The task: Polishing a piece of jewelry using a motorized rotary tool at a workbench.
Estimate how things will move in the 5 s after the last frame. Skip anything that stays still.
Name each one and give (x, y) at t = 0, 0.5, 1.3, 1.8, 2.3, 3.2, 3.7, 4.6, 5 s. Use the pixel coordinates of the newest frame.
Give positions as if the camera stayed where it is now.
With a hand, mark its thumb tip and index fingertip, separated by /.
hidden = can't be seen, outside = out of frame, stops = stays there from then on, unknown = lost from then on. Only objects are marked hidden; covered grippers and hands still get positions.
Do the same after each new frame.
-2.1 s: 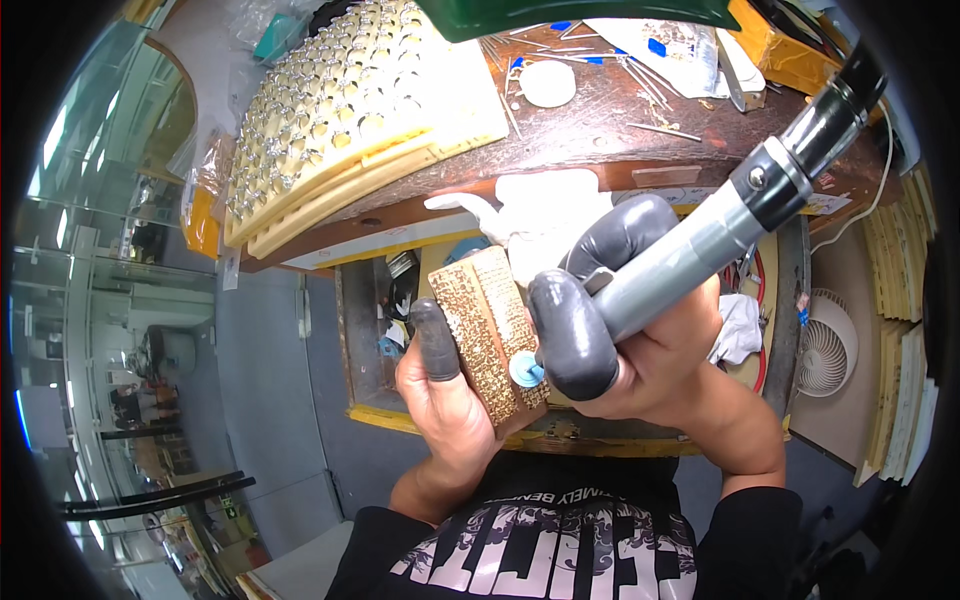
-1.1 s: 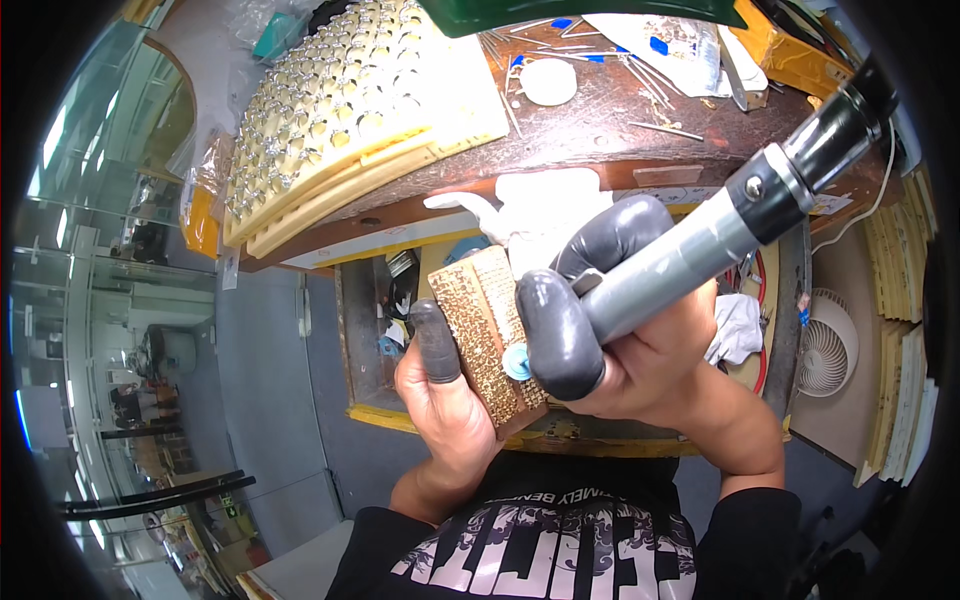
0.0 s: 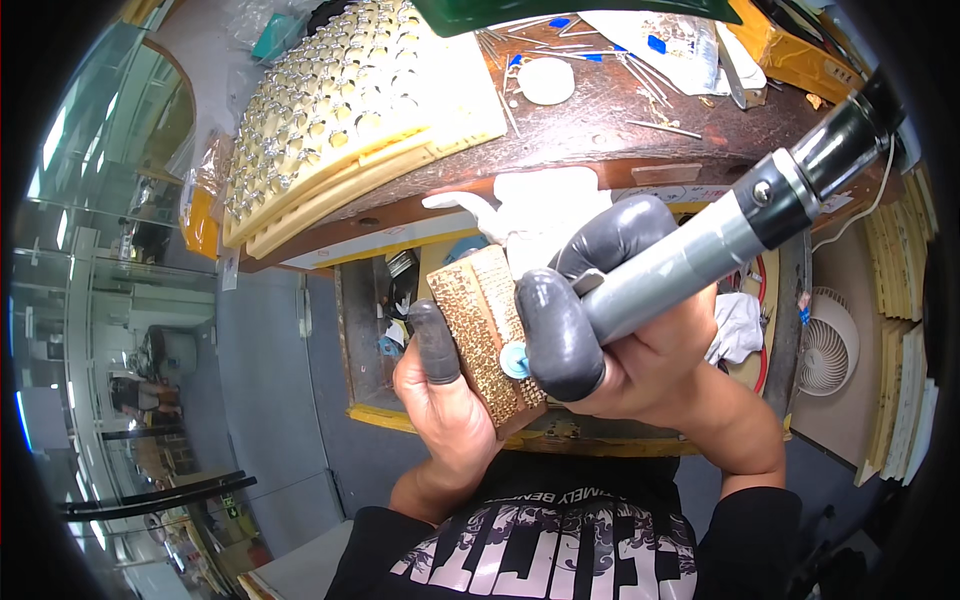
gray rotary polishing handpiece: (702, 249) (703, 247) (706, 245) (704, 245) (721, 250) (719, 259) stops
right hand: (519, 304)/(543, 298) (519, 302)/(545, 301) (527, 296)/(558, 295) (535, 295)/(562, 294) (546, 291)/(569, 301) (547, 297)/(567, 301) (537, 303)/(558, 297) (544, 302)/(568, 300) (544, 309)/(565, 299)

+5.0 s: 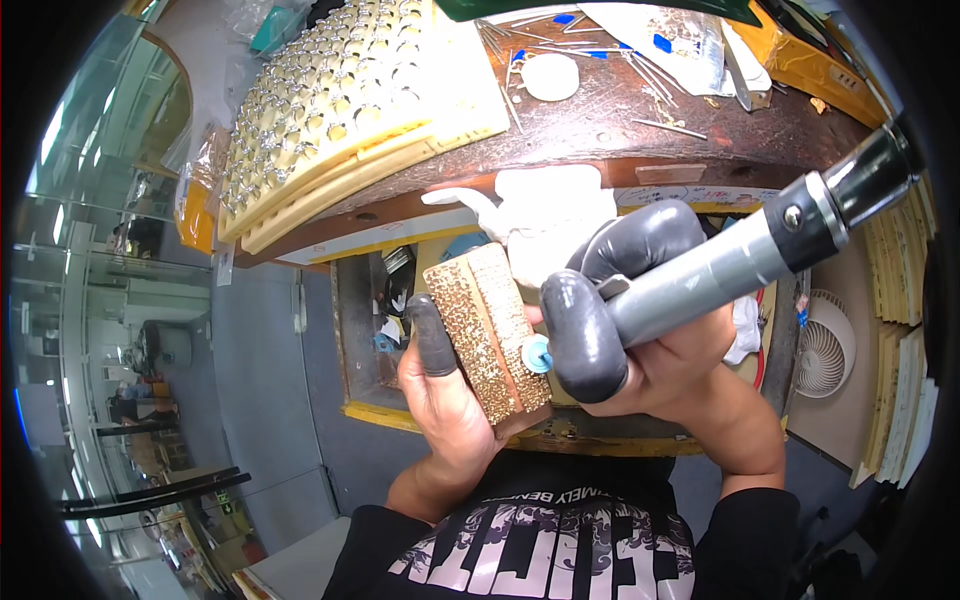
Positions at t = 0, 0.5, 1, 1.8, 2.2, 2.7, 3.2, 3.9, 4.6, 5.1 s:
wooden block with gold chains: (489, 333) (488, 334) (487, 333) (487, 333) (485, 334) (494, 336) (508, 330) (511, 328) (498, 331) (496, 331)
gray rotary polishing handpiece: (725, 262) (726, 268) (720, 265) (715, 266) (712, 266) (746, 325) (732, 374) (725, 374) (731, 295) (719, 286)
left hand: (398, 323)/(483, 279) (398, 319)/(481, 276) (399, 322)/(478, 277) (398, 322)/(480, 278) (399, 321)/(476, 277) (420, 323)/(491, 284) (438, 320)/(497, 285) (441, 319)/(501, 282) (423, 308)/(495, 285) (426, 312)/(494, 281)
right hand: (546, 308)/(568, 298) (541, 307)/(557, 293) (538, 309)/(553, 294) (539, 308)/(555, 295) (535, 307)/(557, 299) (584, 378)/(598, 340) (588, 387)/(619, 387) (586, 390)/(619, 370) (555, 316)/(591, 289) (572, 290)/(589, 280)

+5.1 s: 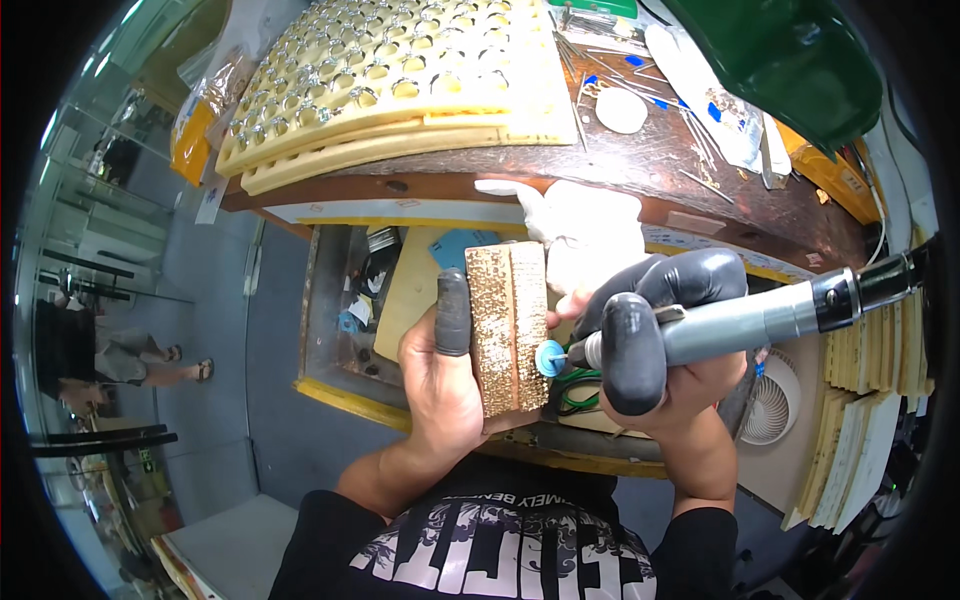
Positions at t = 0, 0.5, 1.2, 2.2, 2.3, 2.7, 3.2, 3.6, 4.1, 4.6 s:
right hand: (607, 306)/(622, 300) (572, 322)/(592, 314) (563, 342)/(582, 316) (571, 348)/(587, 318) (572, 353)/(586, 321) (567, 354)/(587, 313) (587, 310)/(607, 310) (582, 307)/(605, 321) stops

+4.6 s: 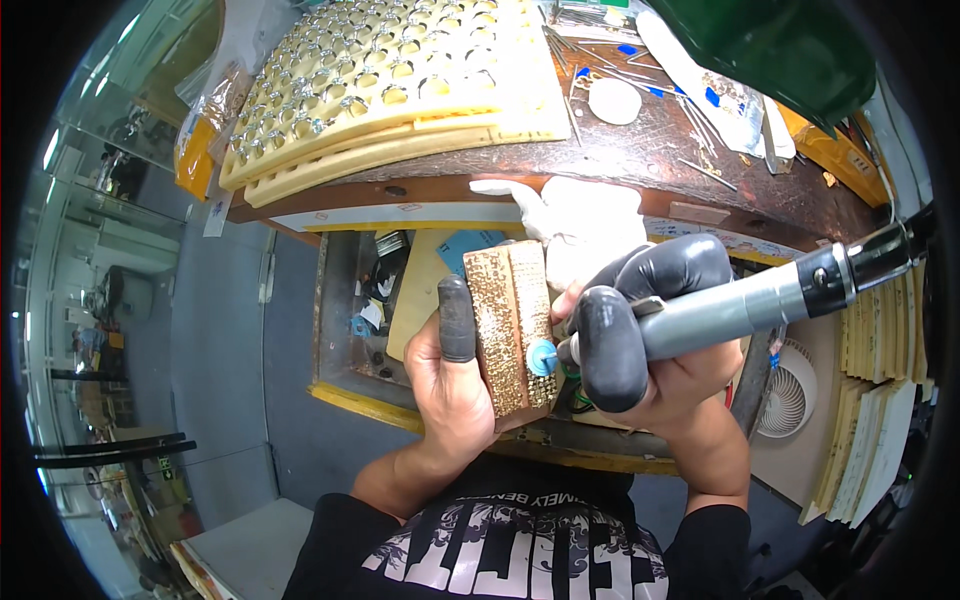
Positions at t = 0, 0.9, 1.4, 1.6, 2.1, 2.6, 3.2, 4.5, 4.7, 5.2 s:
gray rotary polishing handpiece: (722, 312) (723, 310) (716, 307) (718, 305) (718, 294) (713, 293) (712, 298) (724, 281) (723, 286) (726, 289)
right hand: (580, 299)/(604, 315) (585, 302)/(600, 306) (582, 296)/(602, 296) (580, 293)/(600, 295) (584, 291)/(604, 283) (584, 282)/(601, 290) (582, 286)/(595, 306) (576, 291)/(602, 314) (576, 285)/(604, 308) (577, 289)/(609, 316)

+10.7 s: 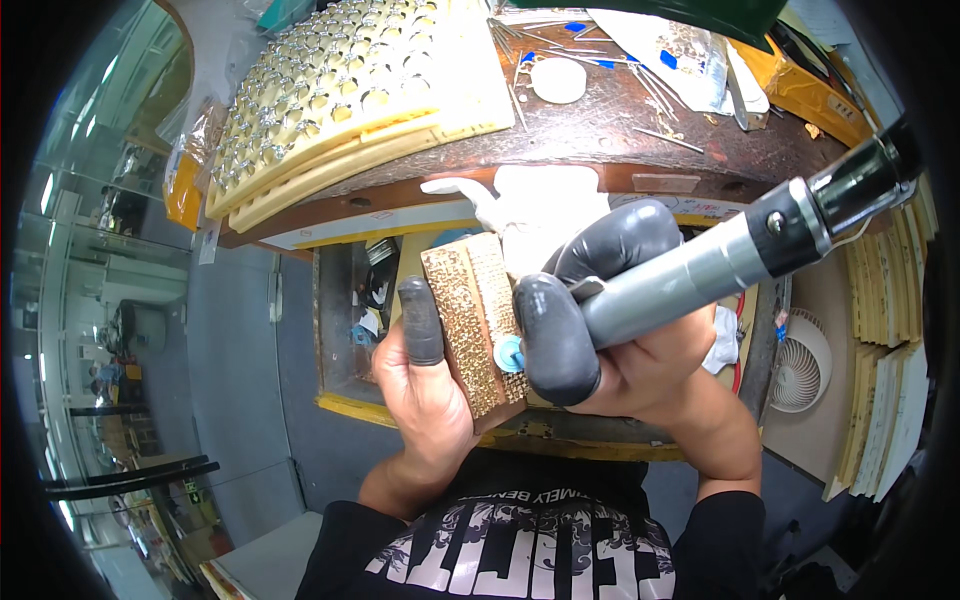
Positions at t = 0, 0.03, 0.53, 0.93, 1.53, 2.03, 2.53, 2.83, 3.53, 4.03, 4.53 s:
gray rotary polishing handpiece: (696, 270) (697, 270) (697, 275) (690, 274) (692, 276) (676, 274) (695, 274) (700, 276) (690, 272) (715, 278) (701, 288)
right hand: (517, 306)/(556, 300) (516, 306)/(555, 297) (519, 299)/(558, 299) (514, 301)/(559, 305) (512, 306)/(556, 300) (515, 318)/(544, 295) (520, 311)/(555, 298) (518, 308)/(561, 297) (518, 308)/(552, 296) (537, 297)/(563, 292) (543, 303)/(557, 282)

